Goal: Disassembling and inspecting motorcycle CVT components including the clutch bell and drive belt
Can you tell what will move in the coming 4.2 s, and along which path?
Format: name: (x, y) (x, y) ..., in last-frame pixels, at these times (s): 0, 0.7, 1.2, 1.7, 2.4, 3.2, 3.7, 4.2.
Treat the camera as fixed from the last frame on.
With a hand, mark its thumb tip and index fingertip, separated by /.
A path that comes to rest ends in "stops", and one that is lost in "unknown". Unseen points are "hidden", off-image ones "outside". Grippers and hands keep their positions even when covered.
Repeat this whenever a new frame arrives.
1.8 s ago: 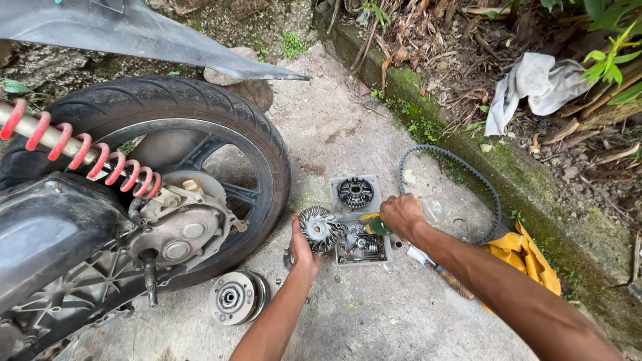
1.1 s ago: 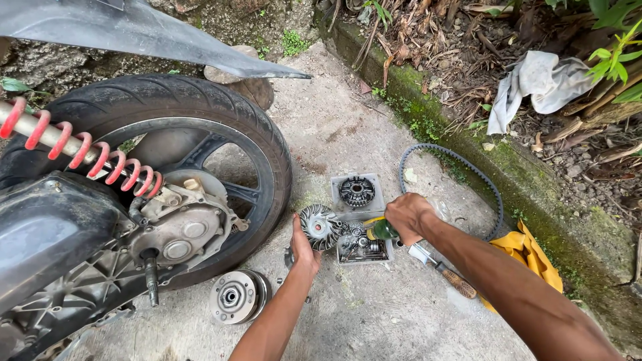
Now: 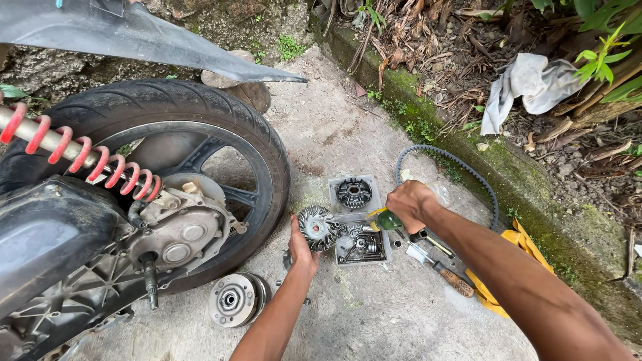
finned silver drive pulley face: (316, 228) (316, 226) (316, 226) (326, 225) (339, 228) stops
clear bottle with yellow cap: (399, 214) (402, 210) (401, 209) (407, 204) (408, 206) (412, 196) (419, 193) (422, 197)
yellow toothbrush: (378, 212) (380, 208) (379, 207) (382, 204) (385, 203) (385, 193) (390, 192) (391, 195)
left hand: (293, 215)/(306, 222) (292, 213)/(305, 221) (293, 214)/(307, 221) (314, 210)/(320, 215) (337, 215)/(337, 216) (335, 214)/(337, 218) (333, 214)/(335, 218) (328, 213)/(332, 222)
right hand: (413, 219)/(409, 209) (415, 214)/(413, 208) (415, 213)/(412, 208) (414, 212)/(414, 203) (417, 218)/(419, 204) (414, 211)/(422, 196) (421, 205)/(430, 196) (423, 209)/(428, 197)

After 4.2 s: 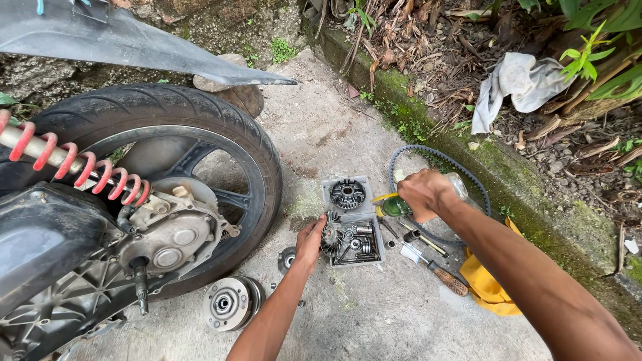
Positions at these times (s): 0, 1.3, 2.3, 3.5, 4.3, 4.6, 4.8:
clear bottle with yellow cap: (415, 199) (416, 199) (416, 199) (448, 197) stops
yellow toothbrush: (385, 197) (385, 198) (385, 199) (480, 183) (380, 216) (380, 255) (379, 253)
left hand: (323, 216)/(326, 224) (321, 216)/(324, 223) (321, 215)/(324, 223) (311, 214)/(316, 217) (309, 218)/(314, 219) stops
right hand: (417, 210)/(422, 198) (417, 212)/(423, 200) (417, 215)/(423, 200) (424, 192)/(460, 191) (394, 228)/(393, 221) (392, 240)/(395, 244) (381, 227)/(381, 230)

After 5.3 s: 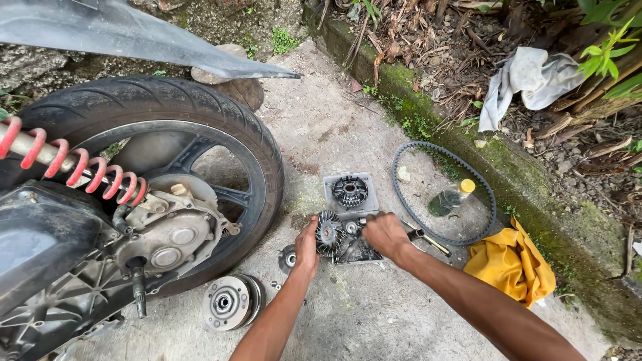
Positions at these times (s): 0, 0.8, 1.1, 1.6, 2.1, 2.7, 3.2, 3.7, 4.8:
finned silver drive pulley face: (328, 233) (327, 234) (329, 234) (330, 233) (335, 235) (335, 234) (332, 237) (334, 238) (347, 240)
yellow toothbrush: (378, 249) (373, 240) (372, 242) (375, 239) (378, 240) (377, 239) (375, 238) (372, 234) (359, 232)
left hand: (312, 220)/(317, 223) (310, 221)/(317, 224) (311, 221)/(317, 224) (308, 221)/(317, 224) (313, 216)/(327, 222) (309, 218)/(321, 229) (310, 217)/(323, 229) (313, 214)/(329, 226) (356, 273)/(331, 212)
right hand: (380, 232)/(381, 231) (389, 251)/(385, 243) (389, 257)/(388, 258) (391, 248)/(388, 243) (394, 247)/(389, 245) (392, 244)/(387, 242) (389, 242)/(384, 240) (386, 237)/(383, 236) (378, 239)/(372, 240)

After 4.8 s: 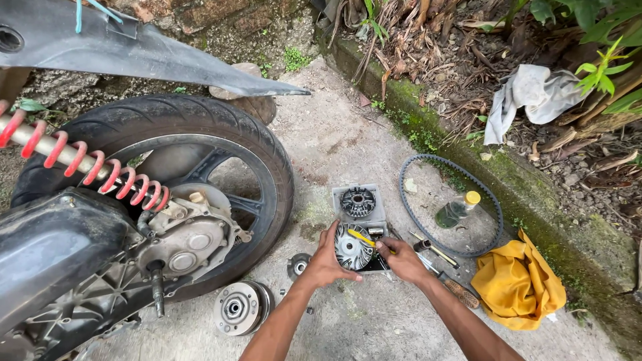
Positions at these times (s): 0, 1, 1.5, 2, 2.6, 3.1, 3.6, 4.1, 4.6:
finned silver drive pulley face: (353, 247) (358, 253) (346, 243) (336, 241) (339, 242) (344, 246) (339, 249) (343, 252) (345, 255)
yellow toothbrush: (365, 240) (386, 243) (382, 242) (387, 249) (377, 236) (375, 239) (390, 243) (379, 240) (377, 243)
left hand: (361, 278)/(338, 219) (366, 280)/(339, 235) (354, 266)/(328, 219) (347, 265)/(317, 223) (347, 265)/(321, 220) (352, 273)/(327, 225) (342, 277)/(322, 228) (340, 280)/(330, 225) (341, 284)/(332, 230)
right hand: (384, 246)/(378, 247) (395, 246)/(396, 247) (393, 245)/(393, 244) (400, 249)/(402, 245) (388, 239)/(390, 237) (385, 240)/(386, 237) (402, 245)/(404, 243) (389, 241)/(393, 240) (388, 244)/(391, 240)

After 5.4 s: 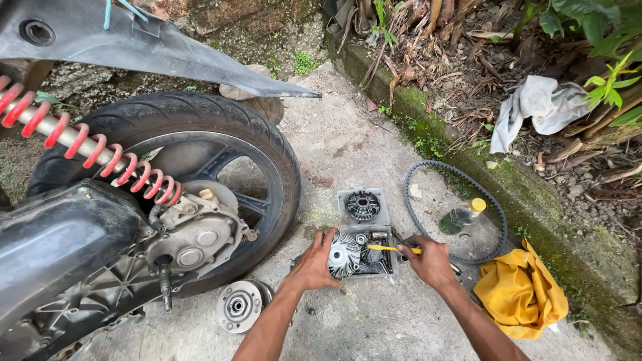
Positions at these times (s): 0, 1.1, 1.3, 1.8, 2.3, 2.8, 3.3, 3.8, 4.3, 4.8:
finned silver drive pulley face: (343, 256) (346, 256) (354, 252) (345, 239) (347, 243) (338, 237) (341, 234) (332, 229) stops
yellow toothbrush: (388, 248) (396, 248) (369, 236) (379, 230) (380, 266) (372, 256) (371, 251) (380, 254) (373, 252) (384, 251)
left hand: (335, 288)/(332, 231) (335, 283)/(338, 226) (347, 282)/(345, 227) (336, 237)/(332, 242) (343, 237)/(336, 234) (337, 237)/(328, 230) (341, 233)/(317, 232) (332, 228)/(315, 225) stops
right hand: (401, 250)/(404, 249) (408, 249)/(412, 248) (376, 243)/(380, 252) (365, 243)/(373, 247) (398, 261)/(397, 266) (386, 267)/(386, 260) (382, 265)/(383, 257) (391, 266)/(390, 259) (382, 265)/(382, 258) (392, 265)/(393, 255)

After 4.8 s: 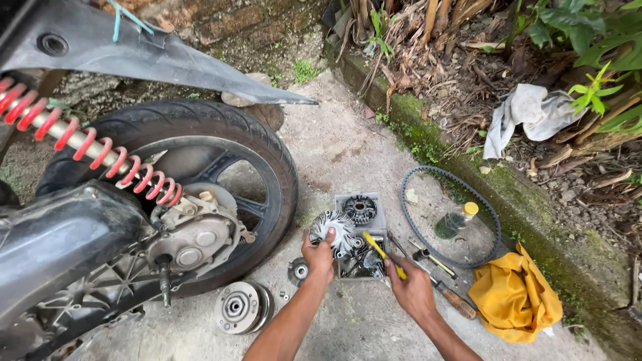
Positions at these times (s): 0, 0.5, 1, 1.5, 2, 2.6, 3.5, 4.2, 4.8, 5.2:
yellow toothbrush: (380, 252) (369, 257) (374, 265) (375, 258) (375, 253) (371, 251) (367, 245) (356, 251) (357, 249) (371, 270)
left hand: (332, 233)/(317, 229) (335, 234)/(320, 231) (332, 237)/(324, 238) (325, 230)/(307, 235) (329, 232)/(321, 234) (332, 230)/(326, 234) (327, 230)/(317, 234) (326, 226)/(321, 237) (326, 229)/(309, 242) (327, 230)/(324, 231)
right hand: (388, 265)/(389, 255) (380, 268)/(380, 261) (391, 268)/(393, 263) (385, 269)/(384, 262) (386, 265)/(384, 256) (380, 262)/(380, 255) (378, 257)/(378, 247) (366, 267)/(364, 261) (367, 261)/(366, 256) (389, 272)/(387, 279)

